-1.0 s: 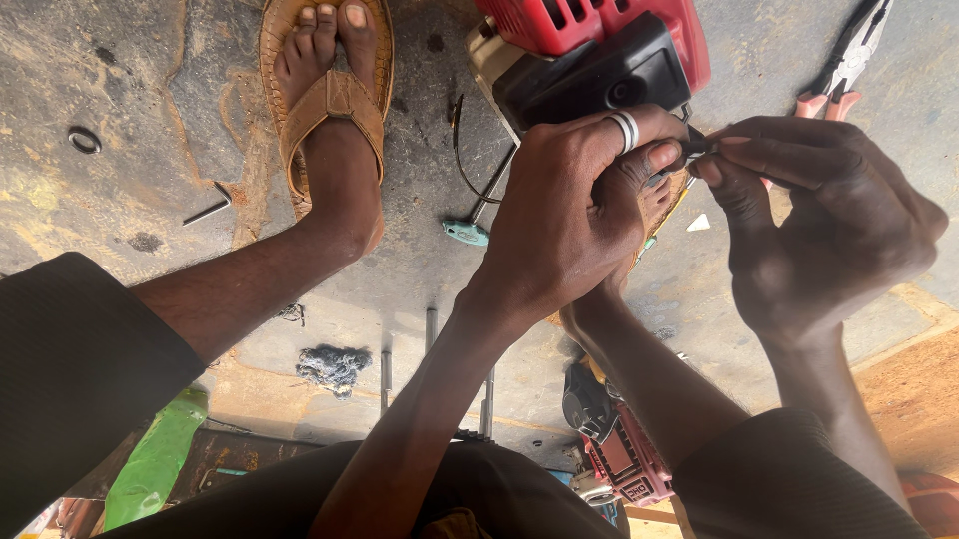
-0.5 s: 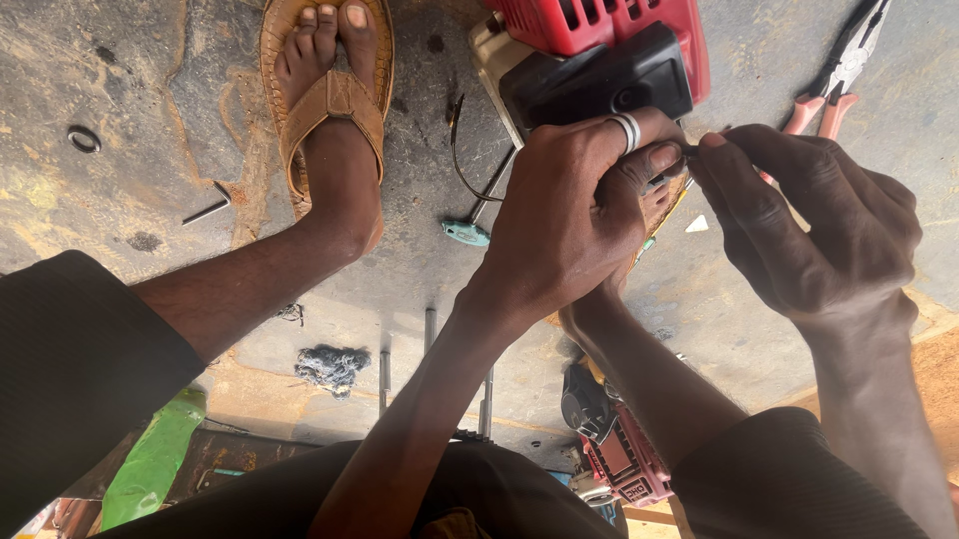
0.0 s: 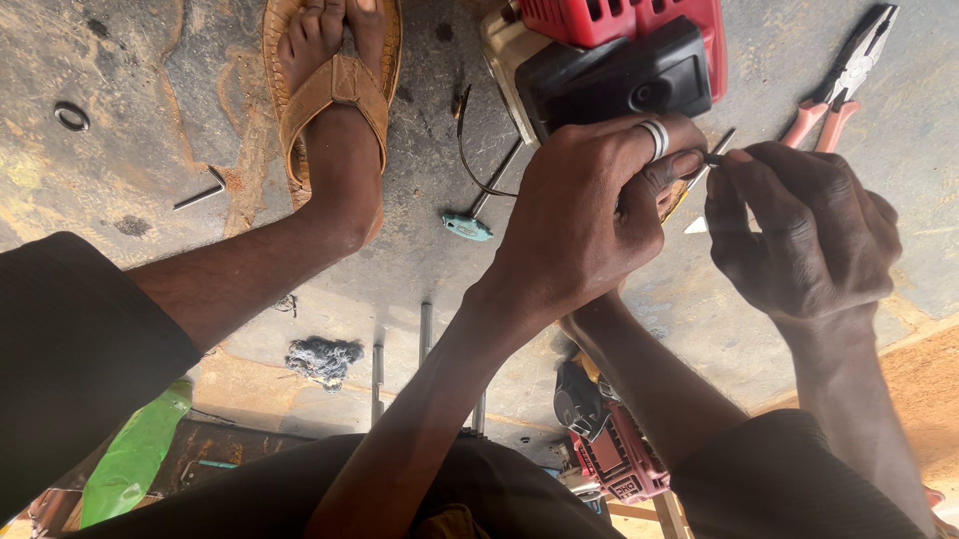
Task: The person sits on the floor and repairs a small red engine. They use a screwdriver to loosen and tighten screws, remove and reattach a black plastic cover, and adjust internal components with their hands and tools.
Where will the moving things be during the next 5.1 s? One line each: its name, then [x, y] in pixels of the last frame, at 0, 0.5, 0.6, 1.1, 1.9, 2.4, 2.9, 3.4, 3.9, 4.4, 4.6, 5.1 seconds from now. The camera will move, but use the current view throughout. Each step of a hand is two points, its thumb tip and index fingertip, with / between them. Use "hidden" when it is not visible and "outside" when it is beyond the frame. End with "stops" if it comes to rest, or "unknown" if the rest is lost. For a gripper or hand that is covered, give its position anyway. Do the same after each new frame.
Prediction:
small black round plastic fitting with stem: [710, 157] [713, 156] [713, 155] [715, 167] [709, 157] [706, 161] [707, 158] [711, 171] [707, 185] [693, 201] [698, 201] [691, 198]
left hand: [659, 172]/[704, 138] [674, 163]/[699, 150] [673, 164]/[696, 151] [673, 165]/[693, 159] [663, 171]/[682, 167] [652, 177]/[682, 170] [649, 179]/[679, 174] [683, 167]/[694, 171] [672, 191]/[690, 178] [659, 194]/[675, 189] [662, 197]/[678, 193] [664, 174]/[675, 165]
right hand: [726, 160]/[741, 159] [735, 147]/[743, 154] [733, 145]/[743, 151] [735, 161]/[744, 159] [725, 154]/[720, 139] [735, 165]/[719, 147] [733, 158]/[719, 152] [721, 178]/[734, 153] [746, 176]/[738, 186] [700, 193]/[722, 186] [721, 190]/[724, 184] [709, 199]/[723, 181]

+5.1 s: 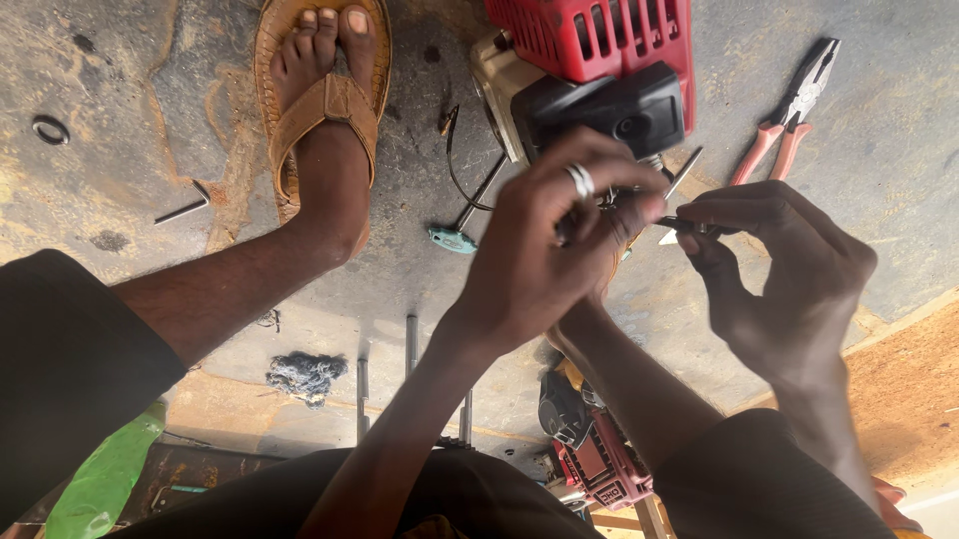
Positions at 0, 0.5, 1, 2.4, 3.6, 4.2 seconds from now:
small black round plastic fitting with stem: [673, 223] [582, 261] [675, 260] [698, 293] [692, 294] [688, 295]
small metal wire clip: hidden [546, 255] [572, 294] [641, 290] stops
left hand: [649, 202]/[658, 193] [554, 123]/[611, 152] [602, 217]/[614, 185] [629, 292]/[632, 277] [609, 281]/[626, 277] [622, 283]/[625, 278]
right hand: [689, 222]/[701, 207] [633, 315]/[686, 223] [699, 284]/[708, 248] [682, 318]/[708, 284] [688, 283]/[696, 295] [681, 288]/[696, 295]

